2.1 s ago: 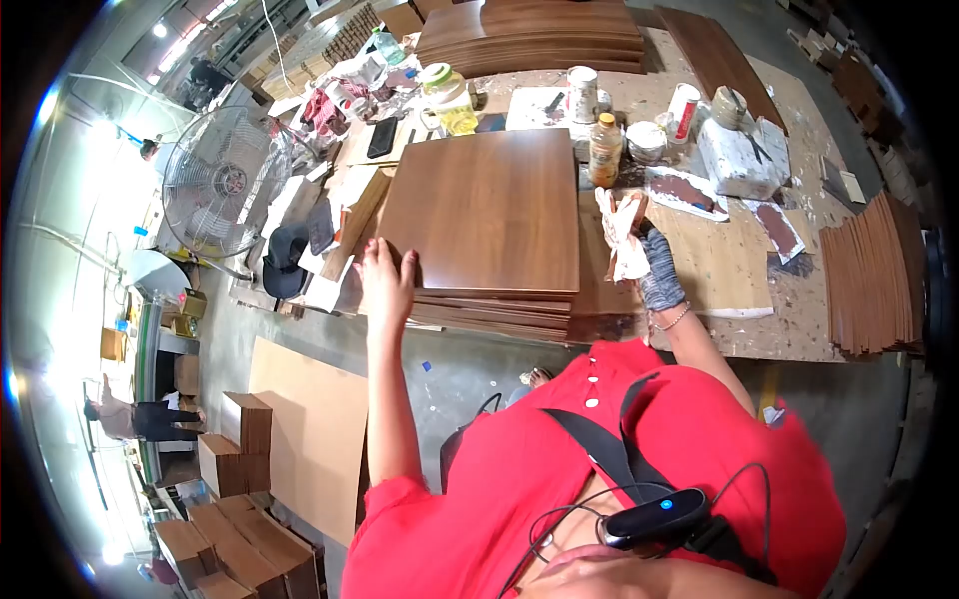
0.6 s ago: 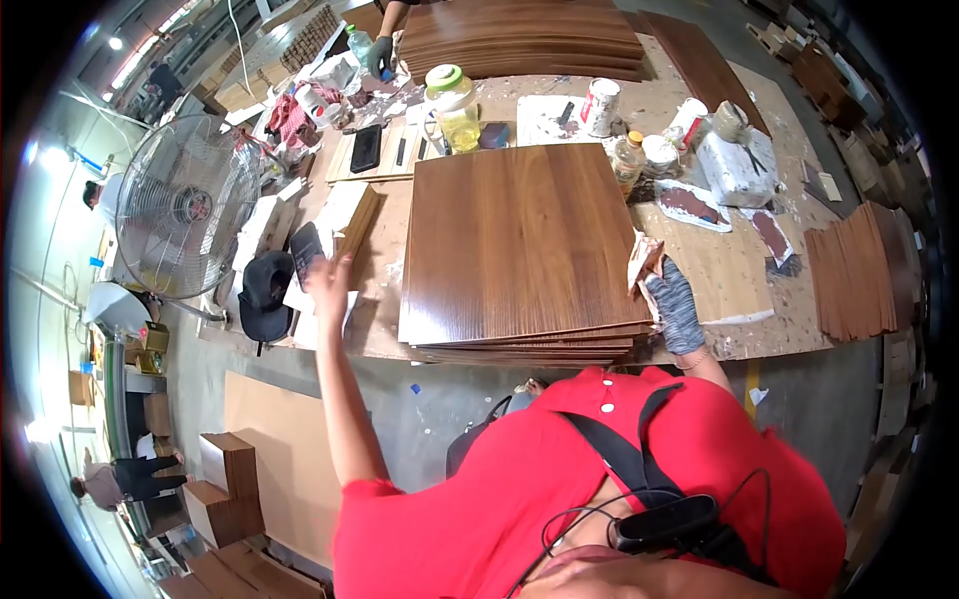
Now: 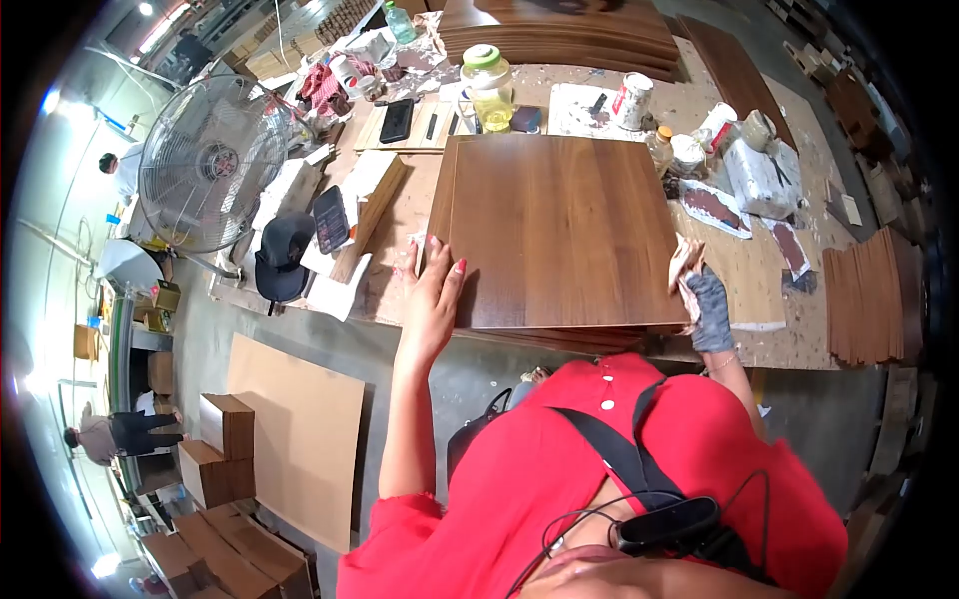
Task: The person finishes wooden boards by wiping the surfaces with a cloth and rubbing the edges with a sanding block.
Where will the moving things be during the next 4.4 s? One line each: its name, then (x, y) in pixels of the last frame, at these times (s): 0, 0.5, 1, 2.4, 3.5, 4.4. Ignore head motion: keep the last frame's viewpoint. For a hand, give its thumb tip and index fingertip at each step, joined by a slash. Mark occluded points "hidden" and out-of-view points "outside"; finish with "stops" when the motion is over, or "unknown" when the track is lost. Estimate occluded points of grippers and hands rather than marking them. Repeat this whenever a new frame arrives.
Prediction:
brown wooden board: (560, 231) (620, 224) (733, 259) (716, 300) (709, 305) (709, 305)
stained white cloth: (685, 270) (741, 282) (799, 352) (804, 302) hidden (666, 114)
left hand: (459, 270)/(444, 247) (535, 272)/(514, 235) (723, 299)/(688, 235) (717, 365)/(701, 302) (686, 308)/(676, 306) (685, 311)/(675, 310)
right hand: (685, 271)/(680, 256) (733, 293)/(730, 288) (780, 339)/(779, 331) (809, 311)/(817, 294) (702, 126)/(696, 118) (651, 134)/(651, 124)

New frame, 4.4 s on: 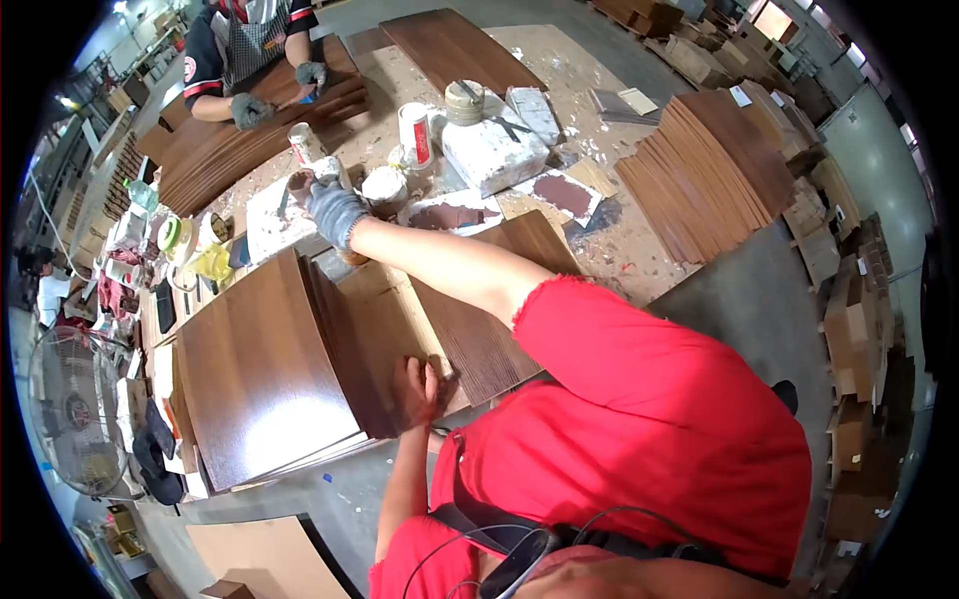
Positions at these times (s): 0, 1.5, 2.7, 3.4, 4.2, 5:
stained white cloth: (324, 177) (587, 182) (538, 239) (463, 269) (418, 279) (470, 273)
plastic bottle with yellow cap: (348, 244) (526, 227) (368, 244) (336, 238) stops
left hand: (431, 366)/(425, 367) (428, 365)/(425, 369) (397, 258)/(363, 245) (375, 243)/(352, 253) (483, 398)/(486, 410) (464, 415)/(462, 419)
right hand: (317, 211)/(316, 198) (598, 188)/(581, 180) (550, 245)/(545, 230) (458, 301)/(454, 278) (418, 301)/(408, 289) (467, 294)/(470, 280)

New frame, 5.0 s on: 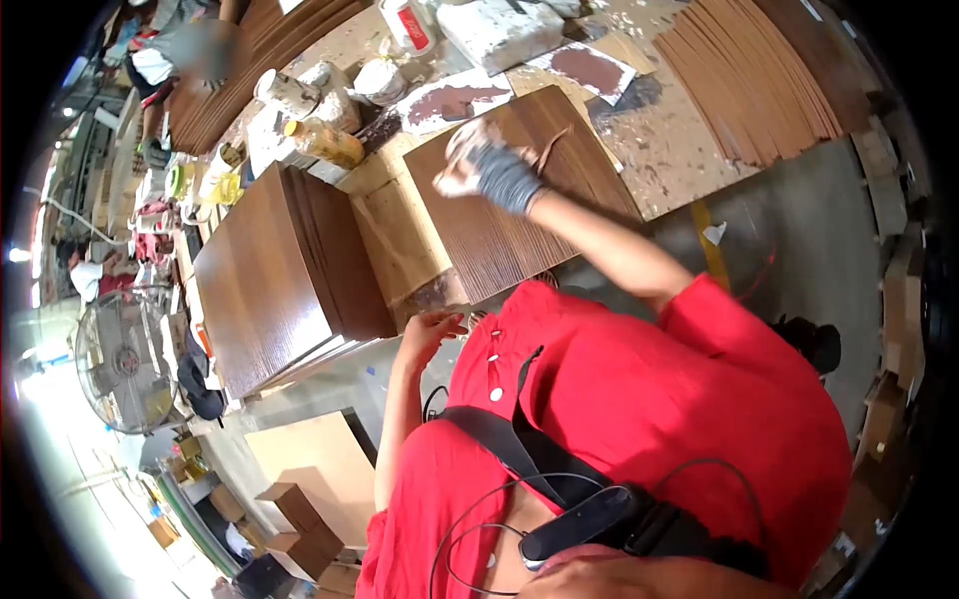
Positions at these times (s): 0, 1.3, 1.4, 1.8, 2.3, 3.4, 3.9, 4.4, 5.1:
stained white cloth: (466, 157) (468, 248) (492, 229) (557, 177) (534, 132) (429, 240) (463, 292) (535, 205) (414, 210)
left hand: (457, 315)/(459, 318) (437, 288)/(449, 298) (435, 273)/(443, 283) (471, 282)/(438, 239) (508, 291)/(493, 226) (453, 340)/(410, 286) (426, 283)/(414, 251) (458, 236)/(442, 209) (425, 222)/(409, 197)
right hand: (462, 180)/(468, 165) (469, 264)/(463, 242) (500, 252)/(499, 234) (555, 181)/(555, 177) (514, 144)/(518, 130) (439, 267)/(416, 251) (467, 324)/(452, 306) (541, 219)/(535, 206) (443, 97)/(437, 78)

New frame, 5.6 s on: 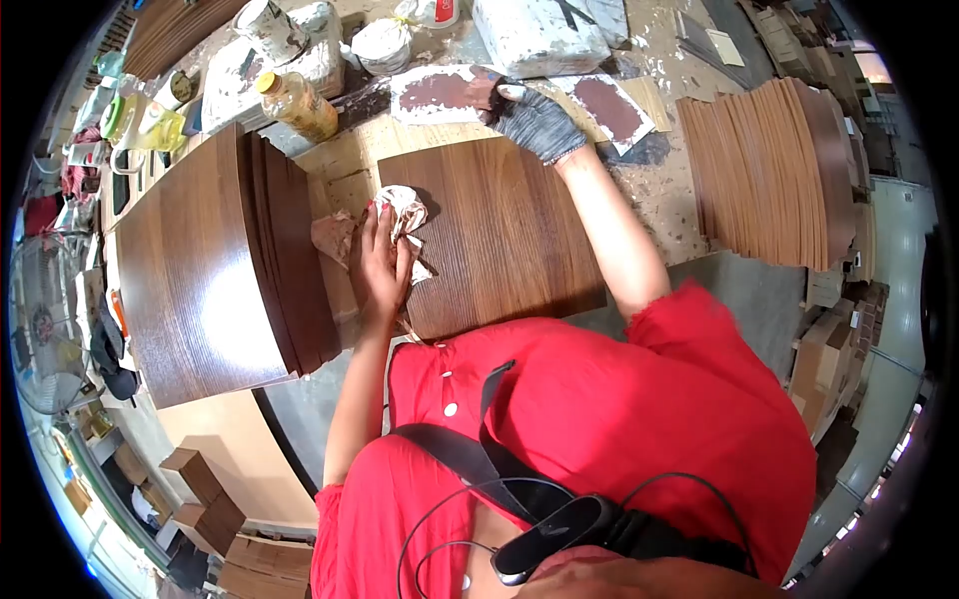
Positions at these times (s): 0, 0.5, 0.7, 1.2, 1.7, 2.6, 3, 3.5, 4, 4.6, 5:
brown wooden board: (491, 237) (491, 238) (483, 240) (493, 247) (492, 251) (493, 249) (495, 254) (501, 251) stops
stained white cloth: (390, 222) (390, 221) (393, 223) (400, 252) (411, 267) (411, 267) (415, 267) (422, 264) stops
small blue and brown sanding block: (484, 94) (476, 110) (476, 152) (477, 352) (432, 361) (426, 358) (478, 340) (506, 339) (543, 328) (625, 309) (626, 304)
left hand: (400, 241)/(387, 208) (401, 242)/(389, 210) (406, 245)/(400, 211) (393, 266)/(405, 248) (424, 286)/(424, 264) (425, 285)/(426, 265) stops
right hand: (508, 86)/(491, 84) (481, 120)/(473, 100) (487, 162)/(477, 148) (477, 368)/(479, 341) (431, 373)/(437, 353) (429, 370)/(439, 350) (473, 355)/(490, 337) (501, 351)/(519, 335) (539, 339)/(556, 322) (618, 315)/(639, 306) (617, 310)/(637, 301)

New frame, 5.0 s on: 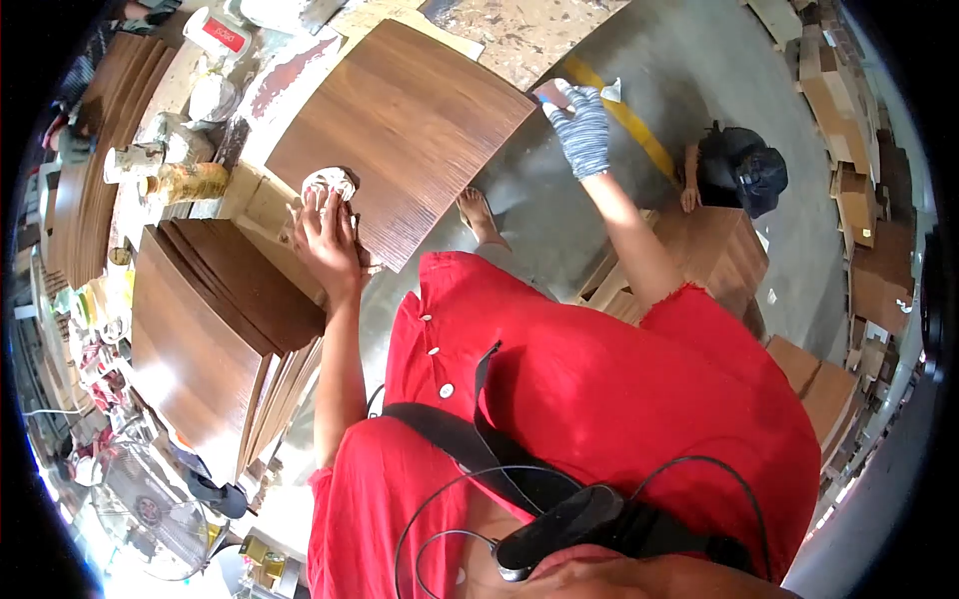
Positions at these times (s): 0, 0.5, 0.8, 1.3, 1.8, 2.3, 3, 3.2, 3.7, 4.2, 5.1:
stained white cloth: (325, 195) (398, 161) (460, 147) (433, 214) (403, 269) (319, 147) stops
small blue and brown sanding block: (550, 94) (494, 60) (446, 52) (447, 54) (448, 52) (460, 36) (383, 13) (380, 17) (430, 38) (525, 90) (485, 68)
left hand: (339, 209)/(336, 191) (397, 189)/(395, 157) (489, 177)/(487, 146) (441, 251)/(453, 217) (417, 302)/(424, 277) (337, 163)/(320, 137) (345, 155)/(325, 139) stops
right hand: (545, 105)/(556, 83) (500, 64)/(500, 49) (445, 54)/(438, 56) (447, 55)/(441, 56) (450, 50)/(441, 51) (474, 35)/(459, 38) (376, 15)/(385, 11) (374, 19)/(384, 14) (429, 40)/(432, 32) (526, 88)/(531, 90) (491, 71)/(485, 55)

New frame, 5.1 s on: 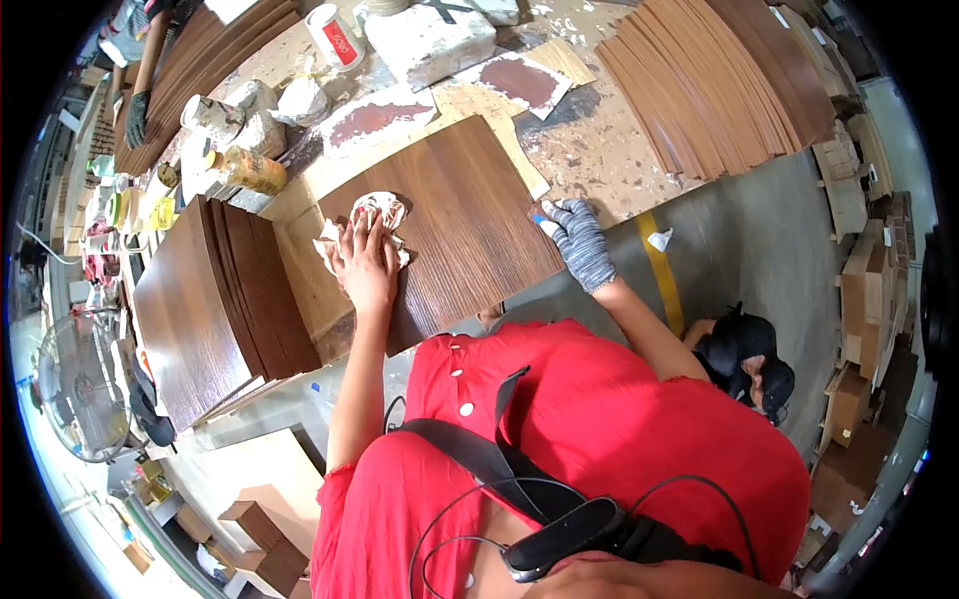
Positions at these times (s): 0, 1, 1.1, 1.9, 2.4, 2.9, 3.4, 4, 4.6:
brown wooden board: (444, 231) (434, 232) (436, 235) (420, 239) (418, 240) (421, 239) (424, 230) (438, 222) (434, 234)
stained white cloth: (370, 223) (366, 225) (366, 226) (369, 246) (368, 248) (375, 245) (381, 240) stops
small blue and brown sanding block: (538, 217) (473, 111) (470, 108) (312, 199) (309, 202) (391, 151) (382, 157) (476, 110) (401, 145)
left hand: (387, 241)/(378, 215) (385, 242)/(375, 217) (385, 244)/(377, 220) (397, 260)/(389, 236) stops
right hand: (541, 222)/(544, 204) (466, 112)/(479, 107) (462, 107)/(477, 104) (306, 205)/(314, 194) (303, 207)/(309, 195) (385, 153)/(388, 147) (378, 157)/(384, 149) (474, 109)/(481, 103) (399, 146)/(401, 144)

